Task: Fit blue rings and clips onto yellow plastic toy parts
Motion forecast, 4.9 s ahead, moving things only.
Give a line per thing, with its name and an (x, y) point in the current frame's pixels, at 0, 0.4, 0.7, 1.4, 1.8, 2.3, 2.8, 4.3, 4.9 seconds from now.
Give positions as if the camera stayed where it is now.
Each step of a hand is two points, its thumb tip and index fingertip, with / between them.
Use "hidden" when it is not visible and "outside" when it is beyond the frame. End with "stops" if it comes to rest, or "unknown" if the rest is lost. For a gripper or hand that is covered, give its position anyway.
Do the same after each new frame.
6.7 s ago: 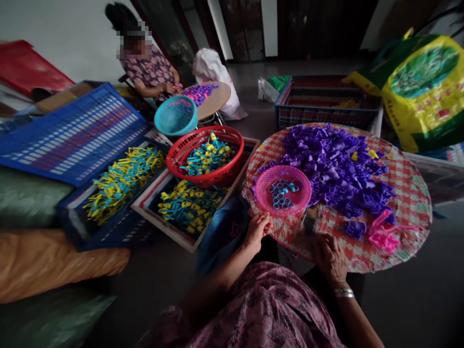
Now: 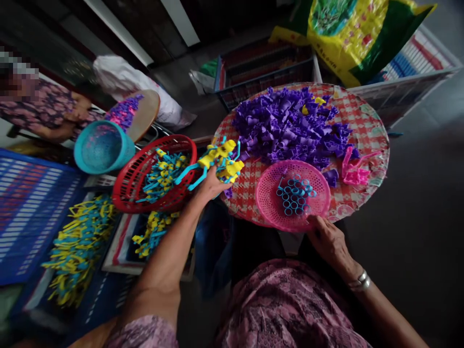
pink plastic basket: (293, 195) (292, 194) (291, 194) (292, 193) (292, 193) (292, 193) (292, 193) (290, 192) (381, 234)
bunch of yellow and blue toys: (220, 161) (240, 163) (241, 166) stops
yellow toy with blue legs: hidden hidden hidden (235, 134) (243, 214) (256, 225) (260, 230) (261, 248) (271, 245)
small blue ring: hidden hidden hidden hidden hidden hidden (293, 193) (333, 186) outside
left hand: (236, 182)/(229, 162) (240, 173)/(237, 164) (239, 156)/(240, 155) (244, 141)/(237, 131) (249, 214)/(249, 203) (260, 225)/(260, 214) (266, 232)/(261, 220) (272, 250)/(266, 240) (283, 247)/(273, 241)
right hand: (309, 227)/(306, 221) (307, 226)/(303, 215) (308, 227)/(304, 209) (329, 217)/(322, 211) (298, 179)/(292, 180) (292, 182)/(289, 184) (289, 192)/(289, 195) (323, 188)/(331, 190) (431, 252)/(449, 263)

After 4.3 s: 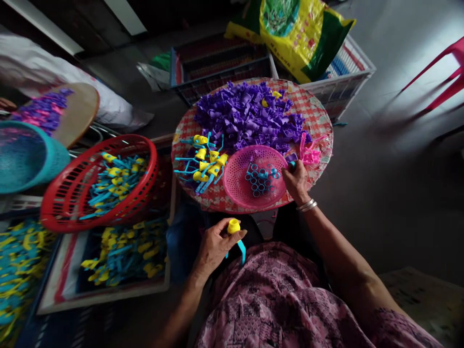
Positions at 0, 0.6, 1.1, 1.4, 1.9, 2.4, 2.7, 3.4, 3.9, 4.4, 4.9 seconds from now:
pink plastic basket: (257, 176) (327, 196) (256, 178) (257, 178) (258, 177) (258, 177) (258, 177) (271, 179) (318, 174) (306, 149) (306, 149)
yellow toy with blue legs: (234, 231) (243, 226) (223, 217) (231, 216) (228, 211) (229, 209) (229, 209) (233, 210) (244, 209) stops
small blue ring: (292, 165) (381, 205) (294, 176) hidden hidden hidden hidden hidden hidden hidden hidden
pink plastic toy pieces: (310, 152) (310, 152) (310, 152) (310, 152) (306, 147) (306, 146) (301, 136) (307, 134) stops
left hand: (244, 230)/(239, 223) (254, 224)/(246, 223) (234, 211)/(228, 209) (238, 211)/(233, 211) (227, 200)/(228, 203) (228, 198)/(230, 202) (229, 198)/(229, 202) (237, 205)/(234, 205) (251, 203)/(246, 204) (249, 202)/(246, 205) (253, 207)/(248, 210)
right hand: (284, 169)/(290, 170) (359, 202)/(371, 207) (290, 175)/(294, 183) (292, 177)/(290, 178) (307, 145)/(311, 142) (305, 148)/(309, 141) (297, 147)/(297, 139) (303, 188)/(300, 176) (348, 190)/(344, 175) (341, 171)/(338, 163) (276, 182)/(275, 174)

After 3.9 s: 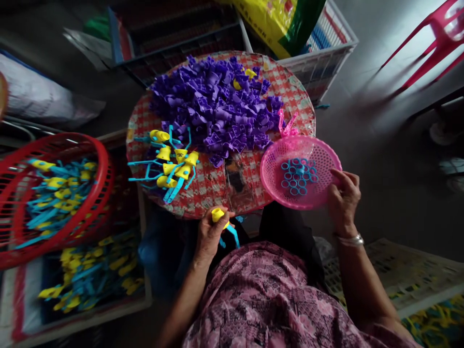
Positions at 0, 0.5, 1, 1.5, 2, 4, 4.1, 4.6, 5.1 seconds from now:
pink plastic basket: (301, 172) (285, 143) stops
yellow toy with blue legs: (221, 219) (222, 221) (217, 227) (216, 225) (219, 224) hidden (213, 241) (214, 241) (218, 234)
small blue ring: hidden hidden hidden (251, 165) (250, 165) (212, 229) (209, 231) (214, 231) (221, 229)
left hand: (228, 212)/(224, 211) (225, 213)/(224, 213) (228, 220)/(225, 222) (226, 218)/(225, 221) (229, 217)/(228, 219) unknown
right hand: (332, 186)/(327, 170) (324, 166)/(321, 156) (257, 181)/(256, 172) (255, 178)/(254, 164) (250, 171)/(252, 165) (209, 235)/(209, 227) (210, 236)/(207, 230) (211, 238)/(209, 228) (217, 236)/(218, 226)

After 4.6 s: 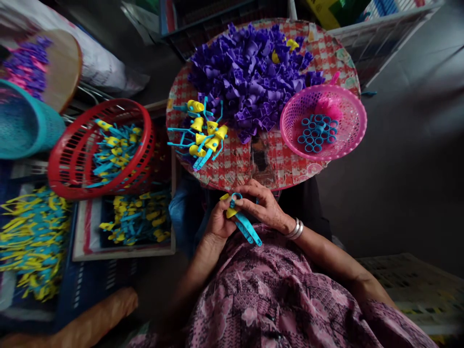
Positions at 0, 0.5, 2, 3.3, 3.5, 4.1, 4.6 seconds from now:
yellow toy with blue legs: (233, 209) (238, 203) (268, 225) (255, 216) (264, 224) (268, 229) (268, 232)
small blue ring: (236, 198) (243, 197) hidden (257, 213) (268, 222) (271, 228) hidden
left hand: (232, 196)/(230, 197) (256, 208)/(247, 198) (271, 226)/(270, 218) (268, 219)/(262, 222) (271, 224)/(268, 222) (273, 231)/(270, 226) (274, 235)/(271, 228)
right hand: (234, 203)/(231, 195) (240, 201)/(240, 195) (256, 199)/(253, 210) (260, 191)/(252, 206) (263, 187)/(256, 202) (259, 202)/(257, 211) (258, 209)/(255, 218)

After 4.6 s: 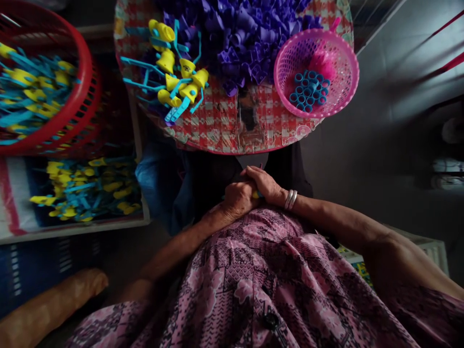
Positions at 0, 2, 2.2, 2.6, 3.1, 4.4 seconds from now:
yellow toy with blue legs: (254, 194) hidden (233, 181) (235, 178) (239, 179) (245, 178)
small blue ring: hidden hidden (233, 178) (235, 173) (243, 174) (246, 173)
right hand: (245, 169)/(242, 178) (222, 185)/(217, 174) (219, 162)/(222, 153) (257, 143)/(250, 158) (245, 174)/(235, 173) (257, 143)/(251, 156)

